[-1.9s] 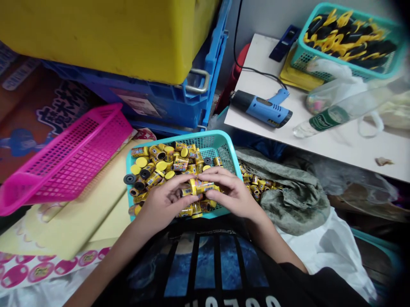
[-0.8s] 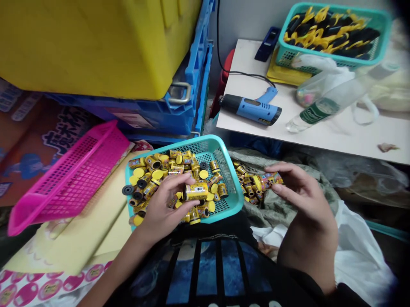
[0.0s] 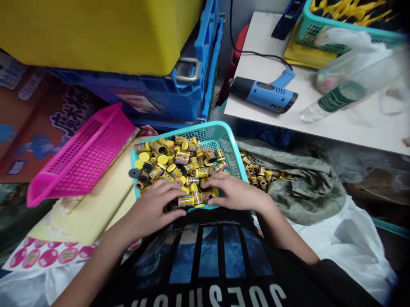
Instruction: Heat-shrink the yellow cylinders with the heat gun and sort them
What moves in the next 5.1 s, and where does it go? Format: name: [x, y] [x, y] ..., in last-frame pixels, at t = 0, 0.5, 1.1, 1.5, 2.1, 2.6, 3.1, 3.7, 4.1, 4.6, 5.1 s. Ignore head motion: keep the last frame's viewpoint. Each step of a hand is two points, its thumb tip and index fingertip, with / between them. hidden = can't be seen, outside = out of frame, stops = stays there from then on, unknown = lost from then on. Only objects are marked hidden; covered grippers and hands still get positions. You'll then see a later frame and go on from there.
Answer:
yellow labeled cylinder: [190, 200] [177, 186] [185, 183] [231, 173] hidden hidden hidden hidden hidden hidden hidden
yellow labeled cylinder: [210, 194] [200, 188] [214, 183] hidden hidden hidden hidden hidden hidden hidden hidden
yellow labeled cylinder: hidden hidden hidden hidden hidden [204, 199] [204, 196] [196, 177] [210, 174] [244, 175] [284, 165]
handful of yellow cylinders: hidden hidden hidden hidden hidden hidden hidden [235, 177] [253, 171] [308, 164] hidden
left hand: [184, 204]/[188, 194] [177, 192]/[176, 180] [187, 194]/[180, 168] [232, 183]/[229, 169] [202, 201]/[208, 195] [197, 197]/[204, 191] [201, 197]/[206, 193] [198, 188]/[192, 176] [211, 182]/[213, 169] [232, 176]/[244, 175] [267, 177]/[295, 155]
right hand: [205, 206]/[200, 190] [207, 198]/[196, 177] [221, 185]/[205, 171] [273, 163]/[266, 158] [219, 188]/[216, 186] [219, 192]/[213, 187] [213, 177]/[216, 171] [233, 166]/[223, 162] [247, 157]/[242, 169] [313, 142]/[283, 153] [304, 162]/[297, 164]

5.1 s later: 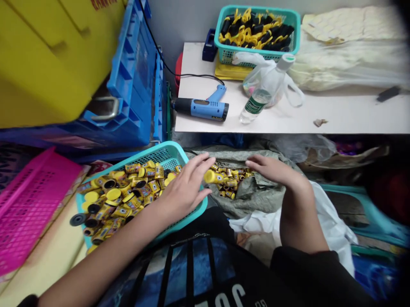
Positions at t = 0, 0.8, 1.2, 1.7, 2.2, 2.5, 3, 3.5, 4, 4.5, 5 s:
yellow labeled cylinder: hidden hidden [126, 218] [132, 214] [158, 202] [178, 198] hidden hidden hidden hidden hidden
yellow labeled cylinder: hidden [177, 206] [162, 210] [169, 202] [217, 181] hidden hidden hidden hidden hidden hidden
yellow labeled cylinder: hidden hidden hidden hidden hidden hidden hidden [164, 207] [165, 203] [171, 197] hidden
left hand: [206, 190]/[215, 167] [164, 211]/[167, 207] [128, 228]/[129, 211] [136, 223]/[128, 214] [154, 207]/[157, 202] [180, 199]/[187, 187] [172, 211]/[176, 210] [140, 220]/[139, 211] [139, 222]/[140, 205] [138, 214]/[141, 197] [122, 215]/[142, 205]
right hand: [246, 162]/[246, 164] [171, 218]/[174, 204] [162, 226]/[156, 206] [171, 216]/[159, 206] [219, 191]/[215, 175] [211, 187]/[211, 179] [180, 201]/[182, 201] [160, 219]/[156, 206] [161, 220]/[161, 199] [166, 213]/[169, 194] [131, 227]/[126, 209]

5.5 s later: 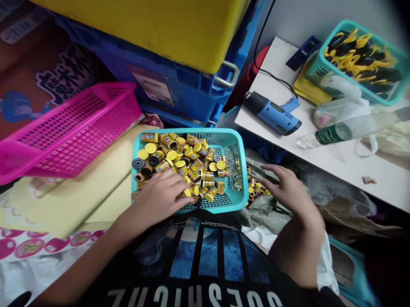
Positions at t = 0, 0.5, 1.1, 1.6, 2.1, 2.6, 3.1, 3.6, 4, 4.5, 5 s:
yellow labeled cylinder: hidden hidden [188, 190] [190, 186] [243, 178] hidden hidden hidden hidden hidden hidden
yellow labeled cylinder: hidden [208, 173] [215, 178] [218, 177] [314, 190] hidden hidden hidden hidden hidden hidden
yellow labeled cylinder: hidden hidden hidden hidden hidden hidden hidden [185, 185] [190, 187] [201, 190] hidden
yellow labeled cylinder: hidden hidden hidden hidden hidden hidden hidden [212, 176] [215, 181] [228, 182] [287, 170]
left hand: [189, 196]/[187, 188] [181, 199]/[184, 191] [188, 197]/[191, 185] [191, 194]/[189, 177] [248, 187]/[247, 171] [204, 171]/[206, 168] [180, 186]/[183, 177] [191, 194]/[188, 178] [195, 197]/[189, 182] [199, 195]/[197, 187] [253, 197]/[269, 177]
right hand: [256, 178]/[256, 170] [202, 182]/[205, 171] [213, 190]/[218, 173] [215, 189]/[220, 174] [321, 183]/[302, 179] [291, 176]/[285, 169] [189, 181]/[191, 172] [210, 188]/[211, 171] [216, 193]/[219, 179] [233, 187]/[239, 185] [285, 177]/[290, 169]

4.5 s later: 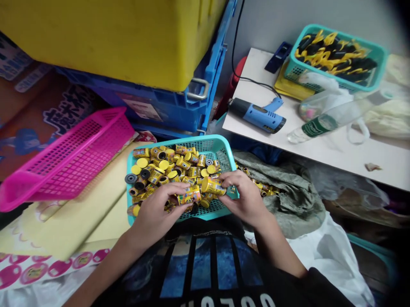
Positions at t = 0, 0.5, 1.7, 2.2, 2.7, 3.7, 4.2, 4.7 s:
yellow labeled cylinder: [214, 186] [275, 168] hidden hidden hidden hidden hidden hidden
gray-green woven sack: [288, 194] [288, 194] [273, 196] [273, 195] [272, 194] [283, 193] stops
left hand: [188, 202]/[184, 194] [243, 198]/[256, 177] [209, 192]/[213, 183] [207, 191]/[208, 185] [204, 192]/[204, 186] [163, 199]/[163, 189] [160, 202]/[162, 191] [167, 204]/[165, 185]
right hand: [220, 191]/[223, 187] [275, 174]/[277, 166] [251, 168]/[254, 164] unknown

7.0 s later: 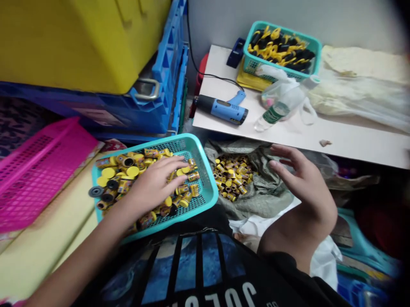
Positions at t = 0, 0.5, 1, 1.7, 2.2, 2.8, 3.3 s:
yellow labeled cylinder: hidden hidden [166, 186] [178, 182] [198, 179] [176, 183] hidden
yellow labeled cylinder: hidden hidden [127, 187] [151, 189] [173, 185] [153, 183] hidden
left hand: [186, 176]/[189, 167] [132, 196]/[124, 182] [124, 194]/[130, 181] [150, 199]/[143, 187] [169, 192]/[167, 178] [169, 192]/[170, 179] [148, 192]/[144, 186]
right hand: [268, 162]/[269, 149] [141, 187]/[146, 178] [163, 193]/[162, 182] [177, 191]/[176, 177] [200, 185]/[198, 173] [173, 194]/[166, 176] [163, 174]/[163, 164]

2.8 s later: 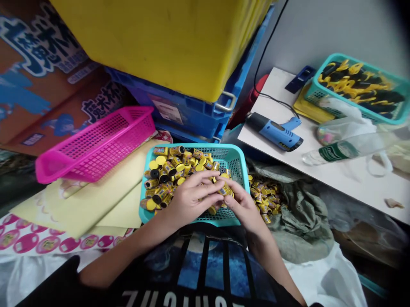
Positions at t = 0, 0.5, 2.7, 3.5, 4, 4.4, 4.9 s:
left hand: [221, 197]/[228, 186] [185, 187]/[183, 180] [180, 180]/[179, 179] [182, 183]/[184, 180] [181, 190]/[179, 178] [181, 192]/[180, 179] [186, 191]/[189, 176]
right hand: [223, 200]/[215, 180] [206, 175]/[206, 165] unknown

